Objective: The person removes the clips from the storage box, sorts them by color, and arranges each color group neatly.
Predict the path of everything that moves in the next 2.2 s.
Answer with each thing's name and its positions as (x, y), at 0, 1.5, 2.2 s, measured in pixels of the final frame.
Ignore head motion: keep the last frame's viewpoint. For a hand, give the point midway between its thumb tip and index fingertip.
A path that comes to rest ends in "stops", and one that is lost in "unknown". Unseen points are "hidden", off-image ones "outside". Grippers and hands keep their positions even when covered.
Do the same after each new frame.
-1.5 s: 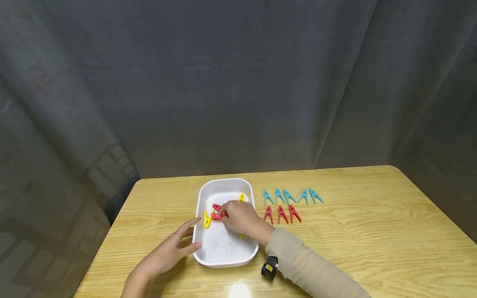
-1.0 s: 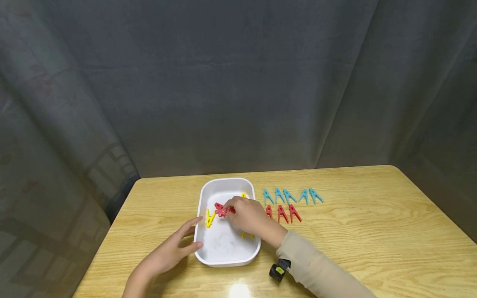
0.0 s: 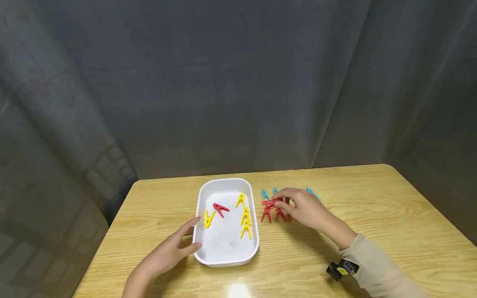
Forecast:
red clothespin: (271, 203) (303, 214) (303, 214)
right hand: (277, 205) (300, 208) (291, 199)

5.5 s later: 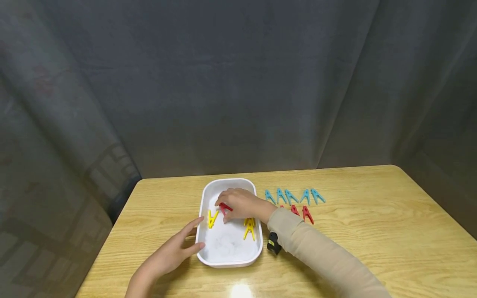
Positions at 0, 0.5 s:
red clothespin: (225, 208) (234, 212)
right hand: (221, 216) (231, 220)

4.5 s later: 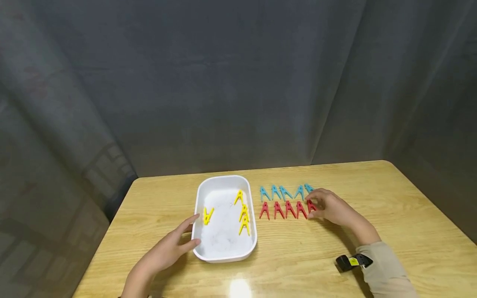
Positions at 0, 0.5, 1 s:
right hand: (311, 210) (309, 206) (295, 206)

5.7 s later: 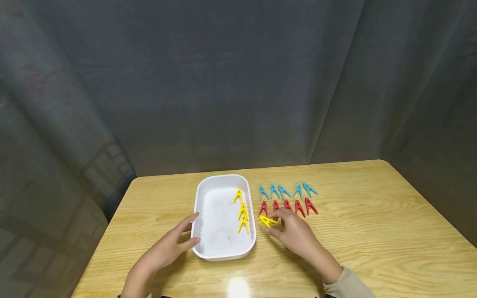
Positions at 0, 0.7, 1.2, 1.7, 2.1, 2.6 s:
right hand: (269, 227) (268, 231) (269, 231) (269, 230) (270, 219) (257, 212)

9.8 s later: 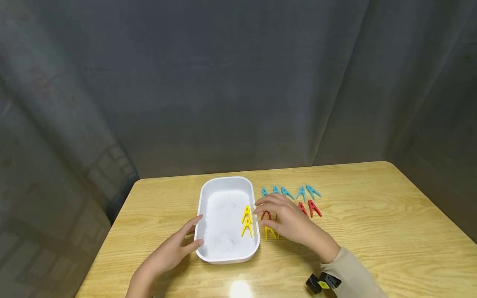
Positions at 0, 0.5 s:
right hand: (259, 222) (241, 226)

